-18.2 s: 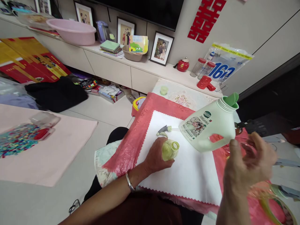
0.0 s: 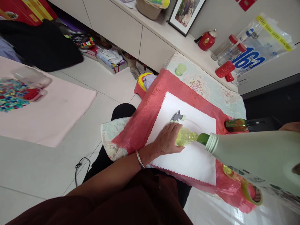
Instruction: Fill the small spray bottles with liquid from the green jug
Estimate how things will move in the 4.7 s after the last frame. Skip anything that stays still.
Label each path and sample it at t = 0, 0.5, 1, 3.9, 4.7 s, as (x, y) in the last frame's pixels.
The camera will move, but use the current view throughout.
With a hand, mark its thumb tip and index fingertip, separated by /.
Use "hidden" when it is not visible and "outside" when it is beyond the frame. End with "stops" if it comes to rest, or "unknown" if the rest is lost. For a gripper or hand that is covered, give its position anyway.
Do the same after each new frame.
pale green detergent jug: hidden hidden (265, 115) (240, 116) (240, 116)
grey and pale green spray head: (177, 117) (177, 117) (177, 117) (215, 130) (217, 139)

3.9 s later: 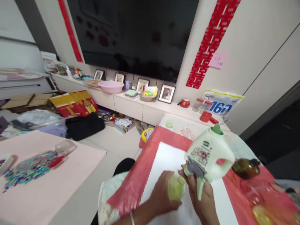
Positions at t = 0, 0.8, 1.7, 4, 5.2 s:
grey and pale green spray head: (197, 171) (197, 179) (183, 180) (180, 177) (182, 175)
right hand: (189, 176)/(187, 165) (190, 180)/(190, 168) (182, 184)/(183, 174) (179, 180)/(180, 176) (182, 180)/(179, 178)

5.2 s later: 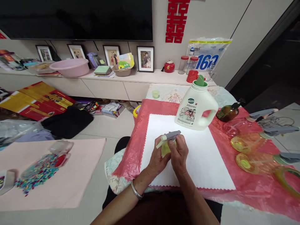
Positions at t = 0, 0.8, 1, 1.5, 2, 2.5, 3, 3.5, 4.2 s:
left hand: (172, 151)/(169, 137) (170, 152)/(165, 136) (171, 153)/(165, 137) (171, 153)/(166, 137) (172, 152)/(168, 135) (171, 152)/(166, 137) (171, 147)/(168, 136) (172, 141)/(171, 136) (169, 144)/(172, 135)
right hand: (171, 139)/(169, 138) (169, 141)/(169, 137) (168, 141)/(170, 137) (170, 141)/(171, 137) (172, 140)/(169, 135) (169, 141)/(170, 136) (168, 141)/(170, 136) (164, 146)/(171, 135) (166, 145)/(169, 136)

